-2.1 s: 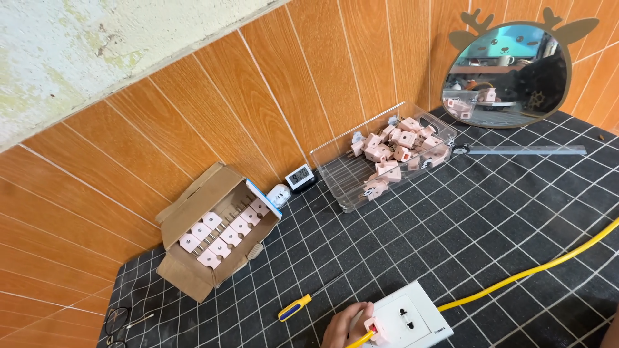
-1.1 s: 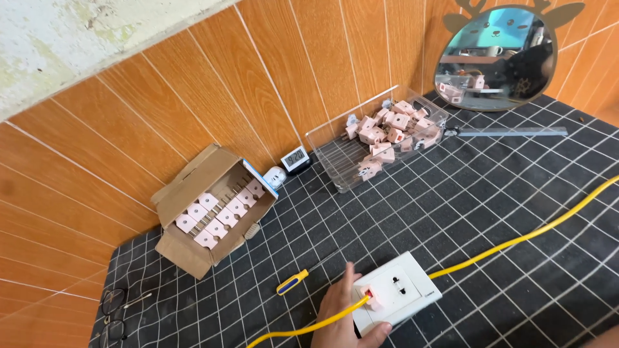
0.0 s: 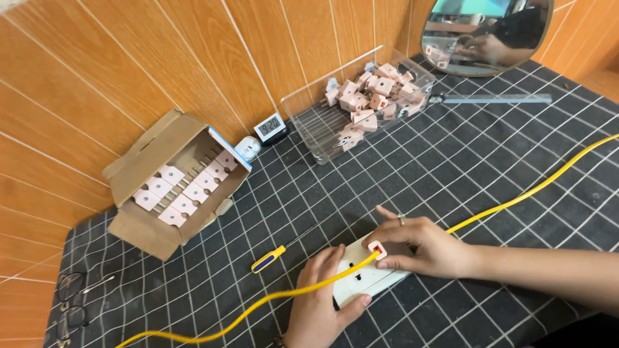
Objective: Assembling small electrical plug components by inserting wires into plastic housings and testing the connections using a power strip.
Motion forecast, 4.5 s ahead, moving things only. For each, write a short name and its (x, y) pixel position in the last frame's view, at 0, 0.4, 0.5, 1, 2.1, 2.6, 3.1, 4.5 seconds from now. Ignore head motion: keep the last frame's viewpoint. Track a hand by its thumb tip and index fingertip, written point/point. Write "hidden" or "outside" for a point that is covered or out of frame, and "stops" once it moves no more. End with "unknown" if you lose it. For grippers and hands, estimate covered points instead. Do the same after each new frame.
white power strip: (369, 271) (370, 267) (370, 268) (372, 269) (371, 272) (366, 276) (459, 172) (490, 148)
pink plug housing: (377, 251) (376, 254) (375, 254) (376, 256) (377, 258) (380, 284) (336, 248) (373, 224)
yellow cable: (266, 299) (269, 298) (269, 299) (267, 300) (268, 300) (265, 324) (226, 279) (300, 280)
left hand: (367, 292)/(344, 246) (366, 296)/(323, 239) (365, 294)/(336, 245) (366, 298)/(336, 244) (369, 302)/(359, 270) (394, 338)/(395, 295) (354, 293)/(331, 249) (283, 263)/(283, 241)
right hand: (379, 269)/(365, 249) (393, 295)/(365, 218) (390, 294)/(361, 233) (390, 293)/(363, 223) (390, 301)/(366, 242) (386, 311)/(368, 255) (460, 204)/(472, 157) (377, 223)/(355, 210)

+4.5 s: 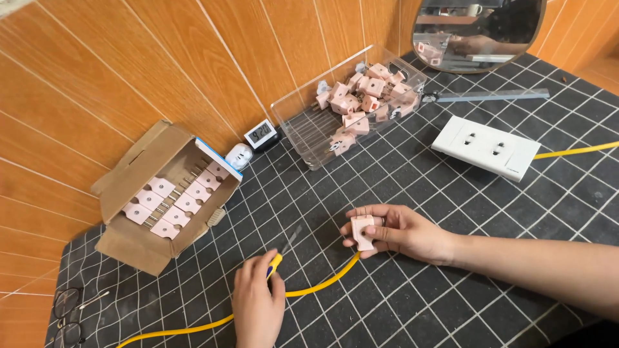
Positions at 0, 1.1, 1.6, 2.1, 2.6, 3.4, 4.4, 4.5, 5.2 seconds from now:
pink plug housing: (363, 232) (356, 234) (355, 223) (356, 231) (355, 234) (355, 229) (354, 222) (354, 223) (351, 228)
yellow cable: (288, 294) (250, 299) (250, 297) (244, 302) (247, 305) (238, 310) (246, 295) stops
yellow and blue screwdriver: (275, 262) (301, 290) (310, 278) (311, 283) (315, 286) (303, 278) (310, 284) (313, 282) (313, 291)
left hand: (275, 273)/(274, 250) (311, 289)/(317, 273) (316, 288)/(312, 269) (314, 292)/(312, 275) (318, 298)/(317, 279) (303, 286)/(306, 265) (312, 294)/(308, 273) (313, 293)/(309, 274) (313, 299)/(313, 276)
right hand: (366, 231)/(344, 218) (366, 237)/(345, 219) (365, 228)/(345, 209) (366, 228)/(339, 221) (365, 231)/(340, 224) (364, 233)/(340, 214) (364, 220)/(339, 208) (364, 222)/(338, 210) (361, 243)/(343, 210)

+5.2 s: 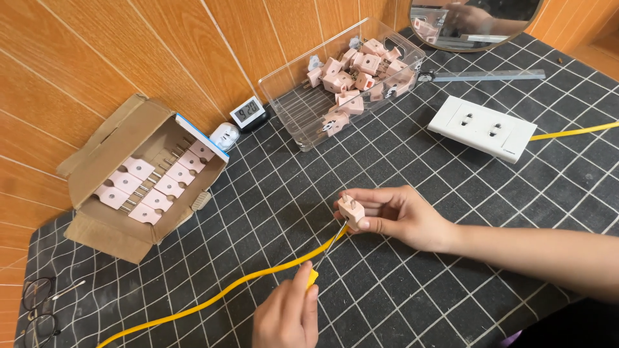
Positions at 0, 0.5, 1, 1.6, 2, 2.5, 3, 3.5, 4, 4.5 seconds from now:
pink plug housing: (351, 213) (353, 214) (355, 210) (353, 213) (351, 215) (354, 229) (355, 214) (355, 217) (355, 221) (356, 223)
yellow cable: (237, 282) (229, 294) (236, 290) (237, 288) (231, 289) (222, 295) (226, 299) (223, 307) stops
yellow and blue screwdriver: (310, 278) (294, 265) (301, 267) (312, 273) (305, 271) (300, 279) (296, 264) (293, 263) (295, 266) (294, 270)
left hand: (311, 287)/(311, 263) (295, 272)/(297, 256) (308, 275)/(305, 254) (316, 284)/(309, 264) (305, 282)/(303, 262) (293, 268)/(314, 278) (294, 272)/(300, 255) (289, 271)/(294, 251) (284, 265)/(297, 250) (294, 269)/(292, 249)
right hand: (362, 228)/(342, 193) (361, 228)/(342, 195) (366, 217)/(339, 194) (365, 215)/(337, 201) (363, 222)/(336, 202) (360, 246)/(340, 219) (360, 237)/(342, 201) stops

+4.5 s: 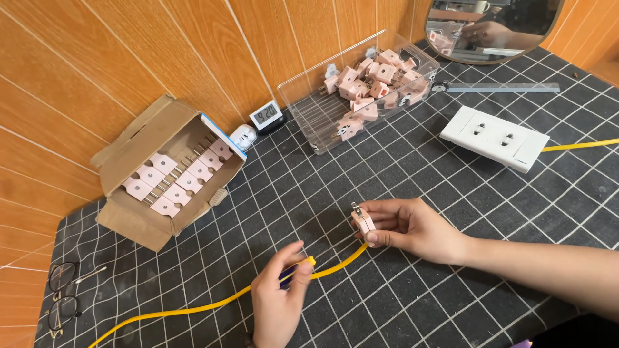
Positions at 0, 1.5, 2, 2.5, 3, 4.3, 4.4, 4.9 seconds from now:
pink plug housing: (366, 223) (369, 217) (369, 218) (370, 218) (372, 218) (375, 222) (376, 219) (378, 214)
yellow cable: (235, 297) (245, 288) stops
left hand: (305, 264)/(304, 244) (310, 266)/(312, 245) (301, 264)/(310, 251) (308, 265)/(312, 251) (305, 263)/(312, 251) (310, 268)/(311, 257) (317, 268)/(317, 255) (303, 262)/(303, 249)
right hand: (371, 240)/(354, 206) (370, 238)/(355, 208) (371, 238)/(356, 205) (371, 239)/(356, 206) (371, 240)/(356, 210) (370, 241)/(356, 216) (370, 238)/(357, 215) (371, 224)/(374, 208)

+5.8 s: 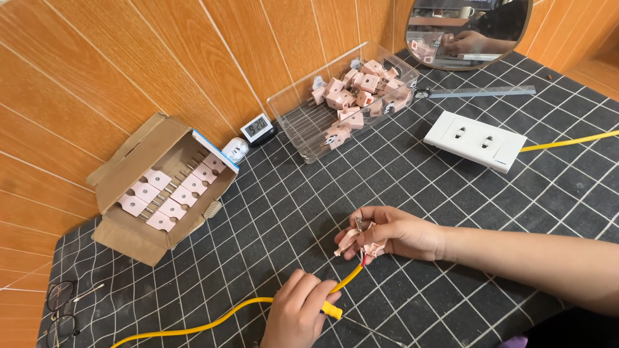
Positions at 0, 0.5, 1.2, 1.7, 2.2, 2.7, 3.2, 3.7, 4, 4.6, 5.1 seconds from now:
pink plug housing: (373, 244) (380, 222) (388, 194) stops
pink plug housing half: (347, 241) (367, 165) (355, 182) stops
yellow and blue screwdriver: (330, 309) (325, 311) (332, 315) (300, 280) (301, 276) (293, 280) (308, 279) (300, 277) (304, 279) (317, 289) (329, 305)
left hand: (335, 289)/(334, 288) (334, 291)/(331, 285) (341, 295)/(336, 292) (314, 284)/(299, 260) (306, 276)/(302, 265) (305, 275)/(308, 267) (298, 283)/(307, 268) (304, 279)/(302, 257) (304, 282)/(303, 264) (343, 298)/(318, 266) (329, 283)/(327, 279)
right hand: (358, 242)/(355, 230) (367, 199)/(362, 192) (355, 250)/(351, 247) (359, 224)/(348, 221) (363, 221)/(352, 220) (361, 231)/(351, 231) (362, 237)/(355, 236) (361, 239)/(353, 236) (361, 241)/(353, 239) (362, 227)/(354, 223) (362, 233)/(355, 227)

